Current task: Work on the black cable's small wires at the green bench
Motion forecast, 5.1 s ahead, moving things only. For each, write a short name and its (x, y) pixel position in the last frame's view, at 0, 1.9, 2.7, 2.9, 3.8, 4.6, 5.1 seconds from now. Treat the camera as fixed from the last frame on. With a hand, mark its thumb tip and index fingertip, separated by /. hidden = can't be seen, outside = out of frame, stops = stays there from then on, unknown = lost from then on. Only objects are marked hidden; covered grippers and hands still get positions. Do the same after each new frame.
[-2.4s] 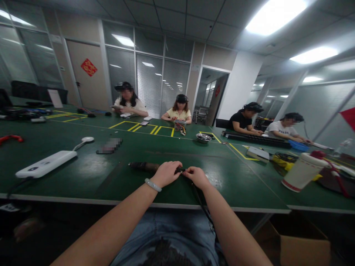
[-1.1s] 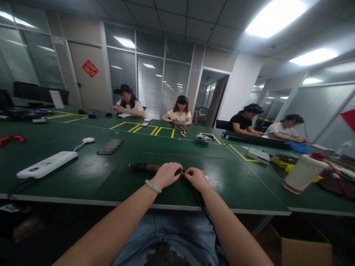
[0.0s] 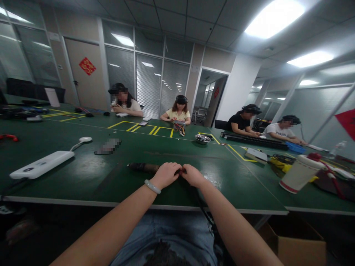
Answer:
dark electric screwdriver with black cable: (154, 168) (255, 174) (255, 174) (255, 174) (210, 176) (157, 167) (154, 167)
right hand: (181, 173)/(183, 173) (266, 182)/(274, 183) unknown

